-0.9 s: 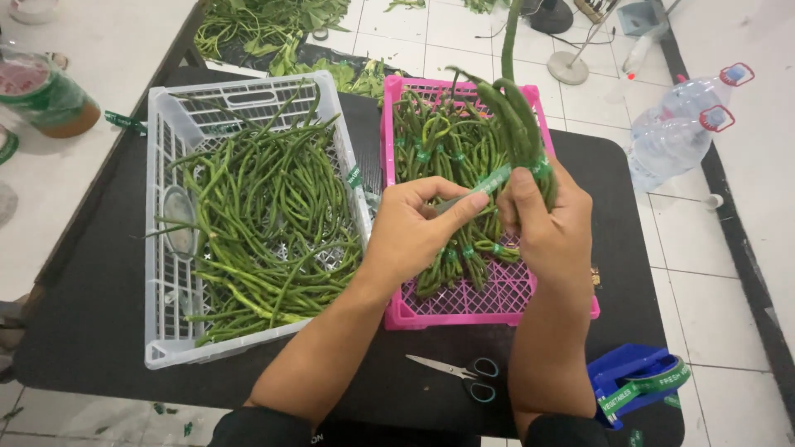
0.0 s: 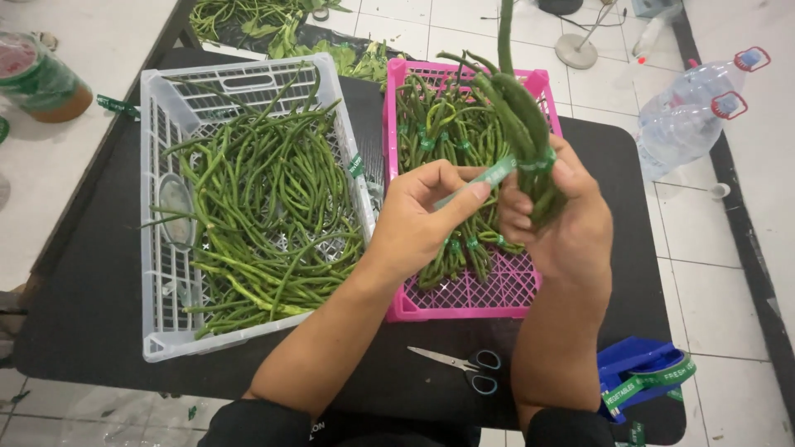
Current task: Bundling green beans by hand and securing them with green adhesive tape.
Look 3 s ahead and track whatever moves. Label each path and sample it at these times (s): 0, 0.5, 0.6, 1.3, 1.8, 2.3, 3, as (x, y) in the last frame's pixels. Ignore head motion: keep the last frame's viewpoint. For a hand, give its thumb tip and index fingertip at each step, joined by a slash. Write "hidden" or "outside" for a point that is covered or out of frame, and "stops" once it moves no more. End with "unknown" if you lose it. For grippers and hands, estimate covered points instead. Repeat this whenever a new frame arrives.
bundle of green beans: (527, 143) (526, 139) (521, 137) (477, 142) (477, 153) (475, 150) (460, 153)
strip of green adhesive tape: (498, 173) (502, 170) (500, 167) (476, 162) (483, 166) (481, 159) (474, 167)
left hand: (487, 188)/(473, 202) (483, 186)/(463, 205) (484, 184)/(464, 206) (465, 177)/(445, 202) (466, 173)/(452, 196) (470, 175)/(458, 196) (473, 182)/(471, 184)
right hand: (560, 162)/(524, 129) (560, 157)/(534, 129) (553, 155)/(538, 131) (487, 170)/(484, 141) (488, 183)/(503, 135) (482, 179)/(509, 158) (482, 182)/(490, 181)

